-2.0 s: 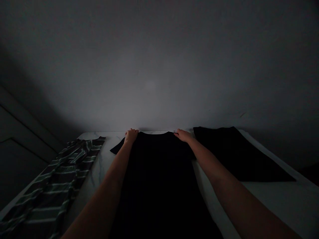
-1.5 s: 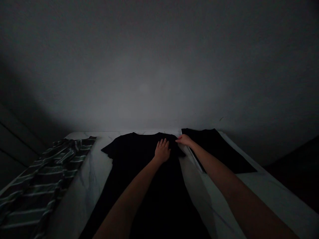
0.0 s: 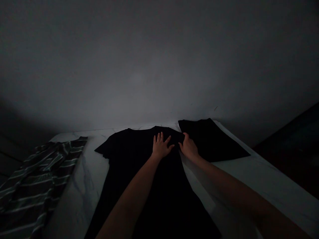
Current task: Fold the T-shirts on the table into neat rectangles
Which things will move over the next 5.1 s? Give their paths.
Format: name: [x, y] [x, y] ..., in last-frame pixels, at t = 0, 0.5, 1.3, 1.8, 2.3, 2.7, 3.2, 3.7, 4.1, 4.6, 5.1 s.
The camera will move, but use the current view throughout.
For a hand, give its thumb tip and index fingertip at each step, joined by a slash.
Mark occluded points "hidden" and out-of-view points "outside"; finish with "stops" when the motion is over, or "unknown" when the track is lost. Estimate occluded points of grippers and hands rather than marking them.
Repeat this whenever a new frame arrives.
black short-sleeved T-shirt: [148, 174] [144, 174] [152, 181] [153, 184] [151, 184] [152, 187] [152, 192] [150, 184] [147, 185] [144, 177] [148, 180]
left hand: [174, 145]/[170, 136] [170, 145]/[169, 136] outside/[104, 227] outside outside outside outside [144, 159]/[141, 150] [119, 146]/[117, 145] [108, 141]/[106, 140] [134, 144]/[128, 137]
right hand: [180, 142]/[183, 134] [167, 164]/[166, 150] outside/[198, 224] [218, 234]/[205, 226] [217, 224]/[199, 216] [231, 238]/[215, 236] outside [153, 156]/[157, 147] [159, 141]/[161, 136] [161, 138]/[162, 134] [162, 138]/[163, 133]

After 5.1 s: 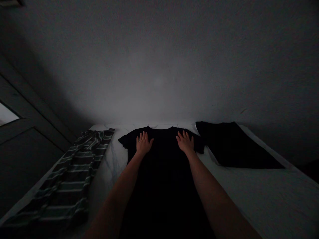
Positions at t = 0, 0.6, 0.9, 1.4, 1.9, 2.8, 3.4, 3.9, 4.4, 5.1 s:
black short-sleeved T-shirt: [161, 173] [163, 176] [165, 179] [165, 180] [163, 180] [160, 175] [164, 174] [160, 179] [163, 174] [162, 172]
left hand: [151, 138]/[146, 133] [143, 214]/[155, 199] [161, 205]/[170, 196] outside [176, 184]/[181, 172] [158, 144]/[158, 141] [149, 143]/[146, 135] [129, 151]/[124, 146] unknown
right hand: [178, 137]/[179, 132] outside/[178, 221] outside [162, 175]/[156, 163] outside [174, 137]/[177, 133] [170, 139]/[172, 133] [144, 140]/[142, 136] [136, 145]/[137, 138] [134, 146]/[135, 137]

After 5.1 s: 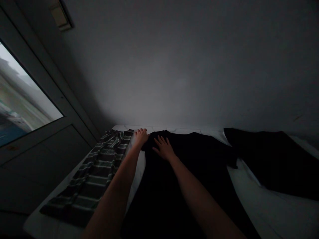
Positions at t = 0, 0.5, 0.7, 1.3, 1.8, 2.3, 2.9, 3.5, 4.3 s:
black short-sleeved T-shirt: [182, 181] [181, 178] [181, 179] [184, 171] [178, 173] [178, 176] [180, 182] [188, 190] [185, 192]
left hand: [148, 135]/[145, 132] [148, 134]/[147, 132] [152, 132]/[153, 129] [158, 138]/[158, 132] [206, 142]/[201, 136] [230, 157]/[222, 146] [232, 163]/[226, 149] [169, 162]/[164, 151] [142, 216]/[142, 197]
right hand: [152, 148]/[154, 139] [146, 158]/[142, 155] [153, 143]/[150, 142] [162, 136]/[162, 132] [233, 144]/[227, 141] [243, 144]/[234, 142] [221, 149]/[218, 145] [188, 181]/[185, 164] outside

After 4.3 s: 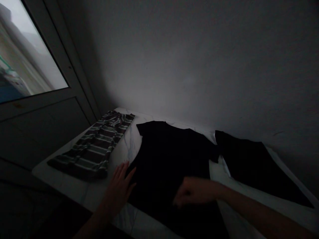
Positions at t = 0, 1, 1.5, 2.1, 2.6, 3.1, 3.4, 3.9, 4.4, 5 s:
black short-sleeved T-shirt: [172, 169] [170, 168] [179, 173] [179, 172] [176, 171] [175, 164] [176, 167] [180, 171] [183, 171] [176, 170]
left hand: [133, 181]/[136, 168] [124, 185]/[125, 186] [140, 201]/[151, 201] [140, 203]/[149, 203] [154, 163]/[154, 164] [164, 122]/[164, 122] [163, 122]/[163, 120] [161, 154]/[163, 146] [152, 217]/[161, 193] [178, 139]/[181, 137]
right hand: [175, 202]/[173, 206] [152, 124]/[152, 123] [175, 132]/[177, 133] [176, 133]/[177, 129] [175, 135]/[175, 134] [179, 133]/[179, 136] [180, 135]/[181, 134] [164, 144]/[164, 139] [164, 211]/[159, 186] [205, 196]/[198, 186]

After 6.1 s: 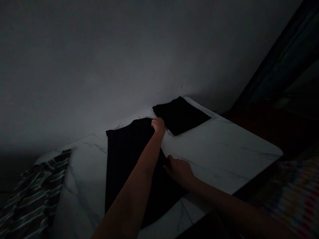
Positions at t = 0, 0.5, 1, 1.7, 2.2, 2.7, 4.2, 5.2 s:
black short-sleeved T-shirt: [137, 165] [133, 170] [133, 171] [135, 170] [136, 170] [133, 170] [131, 170] [131, 177]
right hand: [166, 165]/[168, 161] [156, 193]/[145, 185] [158, 209]/[144, 199] [136, 122]/[133, 121] [132, 122]/[132, 121] [131, 176]/[130, 163] [169, 202]/[156, 204] [152, 160]/[146, 159]

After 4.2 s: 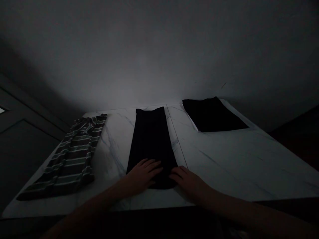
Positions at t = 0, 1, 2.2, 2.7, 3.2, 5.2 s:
black short-sleeved T-shirt: [152, 145] [154, 146] [153, 136] [166, 127] [213, 119] [206, 117]
left hand: [154, 181]/[162, 170] [135, 149]/[138, 146] [139, 129]/[137, 124] [157, 121]/[154, 113] unknown
right hand: [180, 181]/[168, 177] [178, 140]/[172, 137] [163, 126]/[165, 123] [178, 116]/[176, 112] [219, 105]/[219, 105] [194, 132]/[190, 127]

